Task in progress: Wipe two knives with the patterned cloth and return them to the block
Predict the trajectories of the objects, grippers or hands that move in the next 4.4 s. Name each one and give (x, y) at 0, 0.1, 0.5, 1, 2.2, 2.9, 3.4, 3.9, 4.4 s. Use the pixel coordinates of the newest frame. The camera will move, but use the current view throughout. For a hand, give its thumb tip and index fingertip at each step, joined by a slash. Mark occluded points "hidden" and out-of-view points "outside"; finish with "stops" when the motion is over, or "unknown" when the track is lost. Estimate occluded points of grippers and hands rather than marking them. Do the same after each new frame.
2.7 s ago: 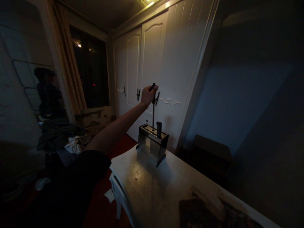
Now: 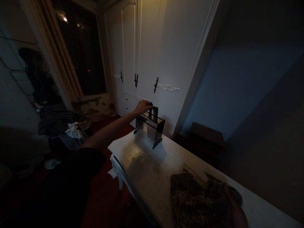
patterned cloth: (202, 201) (202, 202) (201, 204) (198, 210) outside outside outside stops
left hand: (155, 107)/(148, 109) (154, 107)/(148, 109) (153, 104)/(150, 101) (168, 146)/(169, 144) outside/(215, 224) outside outside (177, 200)/(183, 202) (154, 165)/(157, 164)
right hand: (223, 190)/(219, 186) (223, 190)/(219, 186) (222, 188)/(215, 187) (224, 189)/(217, 190) outside outside outside (187, 195)/(184, 198) (184, 189)/(183, 189)

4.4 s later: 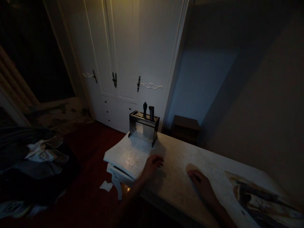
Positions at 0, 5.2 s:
slim black-handled knife: (145, 111) (301, 144)
metal and black knife block: (143, 129) (283, 165)
left hand: (160, 161)/(162, 159) (275, 167)/(260, 151)

